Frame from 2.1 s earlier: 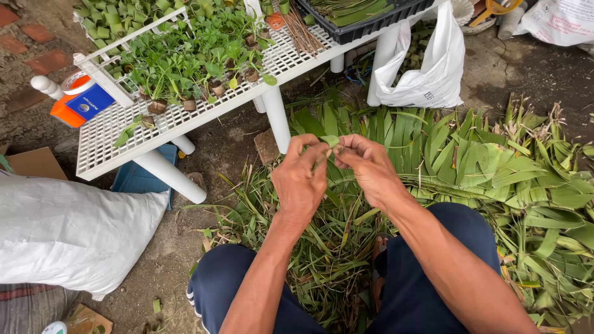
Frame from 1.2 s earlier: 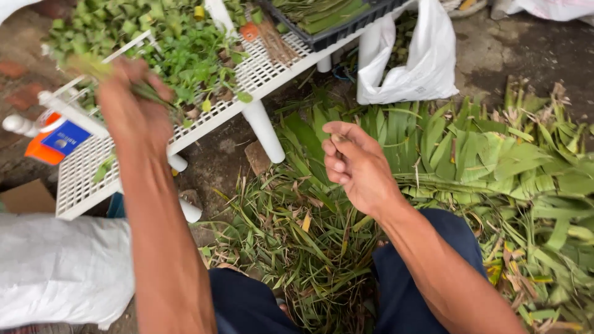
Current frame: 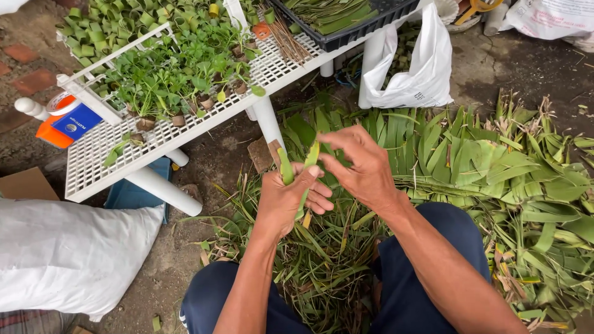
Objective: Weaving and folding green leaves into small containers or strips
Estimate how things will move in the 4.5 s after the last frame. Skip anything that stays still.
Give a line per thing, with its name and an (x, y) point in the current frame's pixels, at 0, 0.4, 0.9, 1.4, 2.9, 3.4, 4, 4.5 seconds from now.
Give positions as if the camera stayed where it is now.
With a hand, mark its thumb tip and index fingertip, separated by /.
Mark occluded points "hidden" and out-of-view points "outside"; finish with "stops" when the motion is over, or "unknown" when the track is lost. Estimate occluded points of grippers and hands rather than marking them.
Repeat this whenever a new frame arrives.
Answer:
green leaf strip: (309, 169) (332, 168) (320, 161) (319, 167) (308, 154) (313, 153) (319, 157) (316, 165)
green leaf strip with brown tip: (284, 164) (301, 169) (275, 158) (293, 162) (273, 159) (293, 166) (305, 168) (278, 161)
left hand: (313, 170)/(322, 175) (324, 183)/(329, 184) (299, 162)/(293, 143) (306, 163)/(311, 159) (308, 161)/(300, 151) (311, 160)/(309, 156) (314, 166)/(317, 160) (312, 174)/(308, 165)
right hand: (326, 153)/(322, 139) (333, 144)/(327, 137) (320, 157)/(323, 149) (322, 166)/(321, 157) (324, 168)/(319, 154) (327, 169)/(322, 155) (328, 168)/(323, 157) (329, 163)/(320, 160)

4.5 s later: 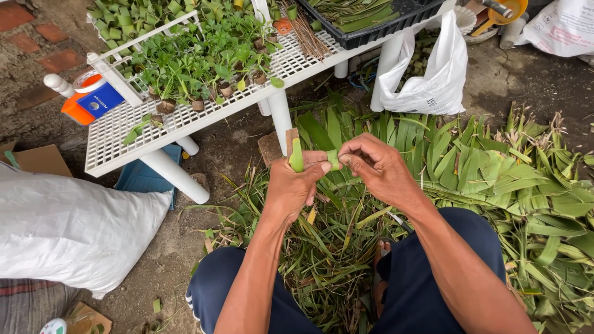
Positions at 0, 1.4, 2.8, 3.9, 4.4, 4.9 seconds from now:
green leaf strip: (333, 160) (331, 166) (324, 142) hidden hidden hidden
green leaf strip with brown tip: (295, 153) (297, 157) hidden (263, 116) (297, 147) (308, 139)
left hand: (328, 168)/(324, 159) (327, 172)/(323, 163) (320, 151)/(325, 148) (258, 89)/(270, 85) (300, 143)/(308, 140) (308, 147)/(316, 143)
right hand: (346, 158)/(337, 154) (343, 166)/(337, 169) (334, 150)/(329, 146) (381, 120)/(374, 121) (372, 139)/(364, 134) (365, 165)/(357, 162)

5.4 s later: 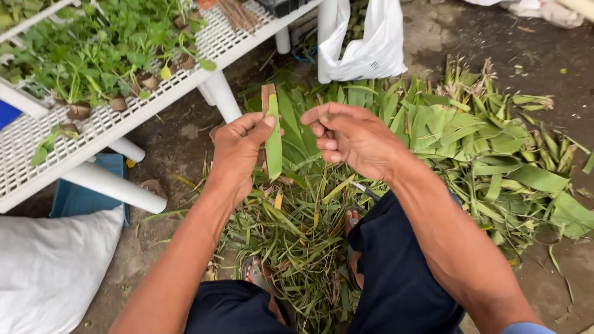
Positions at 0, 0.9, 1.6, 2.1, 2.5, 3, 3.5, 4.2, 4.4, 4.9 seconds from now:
green leaf strip with brown tip: (273, 132) (303, 144) (278, 121) (270, 125) (269, 123) (249, 109) (189, 85) (216, 52) (223, 51) (201, 64)
left hand: (270, 121)/(273, 119) (299, 154)/(301, 154) (276, 136)/(275, 134) (270, 136)/(270, 135) (267, 134)/(267, 132) (246, 121)/(248, 116) (192, 97)/(187, 90) (227, 74)/(226, 61) (233, 74)/(233, 61) (212, 78)/(215, 65)
right hand: (324, 116)/(304, 115) (299, 112)/(295, 116) (291, 136)/(287, 131) (304, 95)/(280, 108) (302, 118)/(284, 114) (285, 155)/(283, 136) (262, 35)/(260, 29) (247, 6)/(249, 10) (238, 7)/(247, 8) (248, 4)/(253, 6)

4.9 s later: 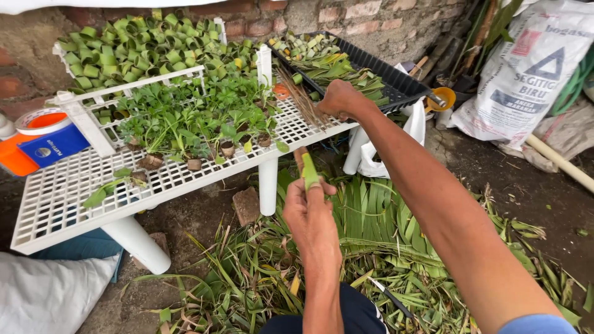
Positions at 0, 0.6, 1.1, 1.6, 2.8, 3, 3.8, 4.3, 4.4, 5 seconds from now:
green leaf strip with brown tip: (308, 171) (288, 188) (347, 225) (369, 242) (358, 235) (335, 219) (332, 236) (351, 244) (354, 247) (374, 240)
long thin brown stick: hidden (352, 179) (368, 215) (394, 235) (378, 228) (355, 216) hidden hidden hidden hidden
left hand: (316, 186)/(320, 175) (306, 196)/(307, 185) (373, 240)/(371, 237) (388, 268)/(388, 264) (374, 259)/(374, 255) (357, 235)/(355, 229) (328, 220)/(343, 214) (357, 232)/(357, 230) (355, 227)/(355, 224) (374, 239)/(372, 236)
right hand: (324, 111)/(331, 114) (365, 214)/(355, 212) (376, 291)/(369, 288) (429, 225)/(412, 208) (448, 196)/(464, 170) (421, 227)/(429, 205) (418, 250)/(405, 230) (372, 223)/(371, 195) (369, 229)/(366, 204) (380, 217)/(378, 205)

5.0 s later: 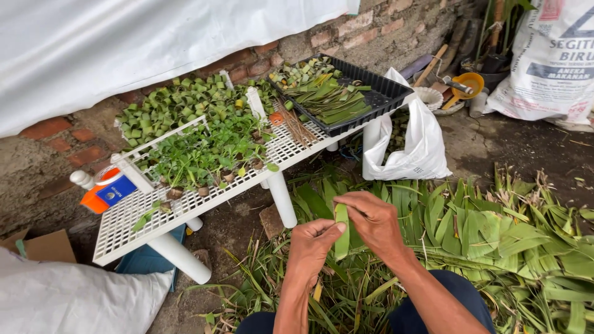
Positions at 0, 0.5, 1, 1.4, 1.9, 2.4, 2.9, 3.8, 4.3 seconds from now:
green leaf strip with brown tip: (342, 230) (318, 213) (335, 221) (329, 223) (308, 214) (296, 209) (273, 209) (314, 203) (318, 206)
left hand: (343, 229)/(343, 227) (312, 220)/(289, 195) (320, 219)/(332, 213) (329, 227)/(324, 217) (309, 219)/(309, 216) (291, 215)/(292, 208) (268, 213)/(267, 210) (309, 212)/(313, 201) (317, 211)/(319, 200)
right hand: (345, 209)/(337, 198) (333, 223)/(327, 212) (340, 220)/(333, 210) (341, 222)/(336, 216) (395, 207)/(395, 195) outside unknown

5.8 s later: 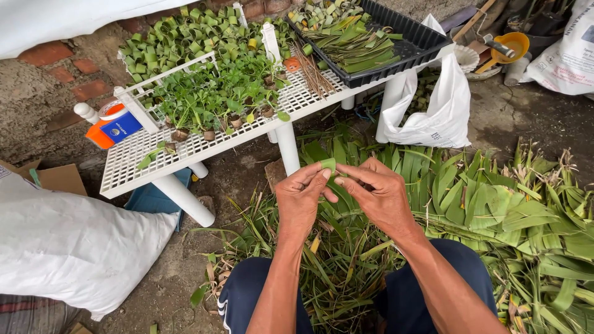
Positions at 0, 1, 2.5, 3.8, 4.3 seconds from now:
green leaf strip with brown tip: (328, 166) (333, 176) (333, 184) (337, 178) (322, 166)
left hand: (327, 173)/(326, 161) (326, 183)/(338, 174) (327, 190)/(333, 185) (329, 185)/(337, 178) (322, 172)/(319, 168)
right hand: (343, 181)/(338, 164) (342, 187)/(332, 178) (347, 186)/(336, 179) (343, 183)/(337, 178) (346, 172)/(341, 171)

